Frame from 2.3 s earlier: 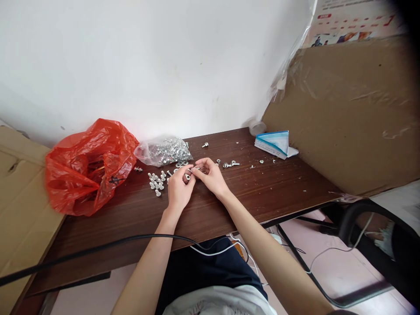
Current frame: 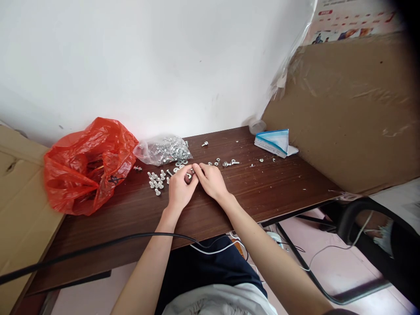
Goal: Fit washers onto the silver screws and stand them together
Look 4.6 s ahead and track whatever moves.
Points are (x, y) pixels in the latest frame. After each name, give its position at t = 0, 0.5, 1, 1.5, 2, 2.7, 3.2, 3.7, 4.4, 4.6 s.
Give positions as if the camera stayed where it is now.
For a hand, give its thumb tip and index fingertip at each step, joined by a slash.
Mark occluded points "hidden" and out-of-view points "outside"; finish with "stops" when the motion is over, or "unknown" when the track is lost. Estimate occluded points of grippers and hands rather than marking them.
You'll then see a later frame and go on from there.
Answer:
left hand: (195, 175)/(196, 167) (194, 175)/(195, 167) (195, 171)/(196, 172) (196, 173)/(196, 180) (195, 171)/(196, 176) (195, 171)/(197, 174) (196, 172)/(197, 175) (195, 174)/(196, 172) (195, 172)/(196, 179) (197, 175)/(198, 173)

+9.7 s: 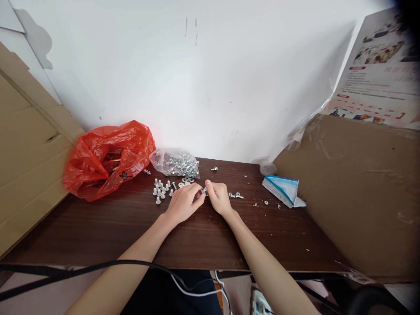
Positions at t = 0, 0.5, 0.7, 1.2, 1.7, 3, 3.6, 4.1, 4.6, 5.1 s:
left hand: (202, 194)/(199, 198) (202, 192)/(200, 186) (200, 192)/(199, 190) (200, 190)/(200, 189) (200, 192)/(198, 193) stops
right hand: (207, 182)/(213, 196) (202, 181)/(202, 196) (201, 182)/(204, 197) (200, 184)/(206, 197) (199, 187)/(203, 196) (198, 188)/(201, 191) (200, 188)/(202, 192) (200, 190)/(202, 194) (201, 188)/(204, 196) (201, 189)/(200, 191)

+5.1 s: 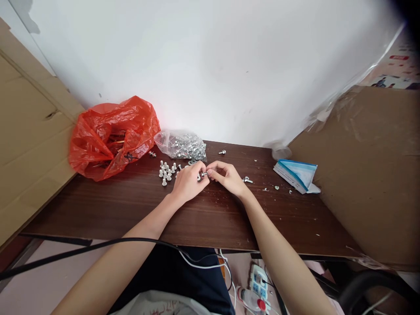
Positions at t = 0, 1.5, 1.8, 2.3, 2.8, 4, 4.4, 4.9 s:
right hand: (207, 171)/(206, 172) (208, 170)/(208, 169) (208, 173)/(209, 169) (208, 168)/(208, 176) (207, 173)/(206, 170) (212, 168)/(210, 166) (211, 168)/(210, 166) (215, 164)/(214, 163)

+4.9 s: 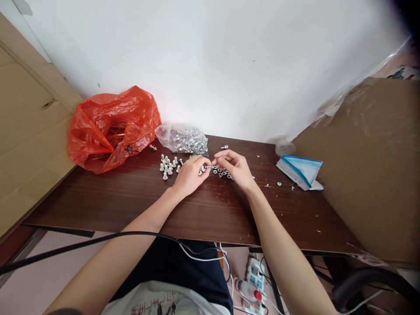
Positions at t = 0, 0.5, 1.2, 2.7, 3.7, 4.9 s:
right hand: (216, 159)/(215, 157) (212, 162)/(211, 165) (211, 162)/(211, 167) (211, 163)/(210, 162) (209, 167)/(210, 162) (210, 167)/(211, 162)

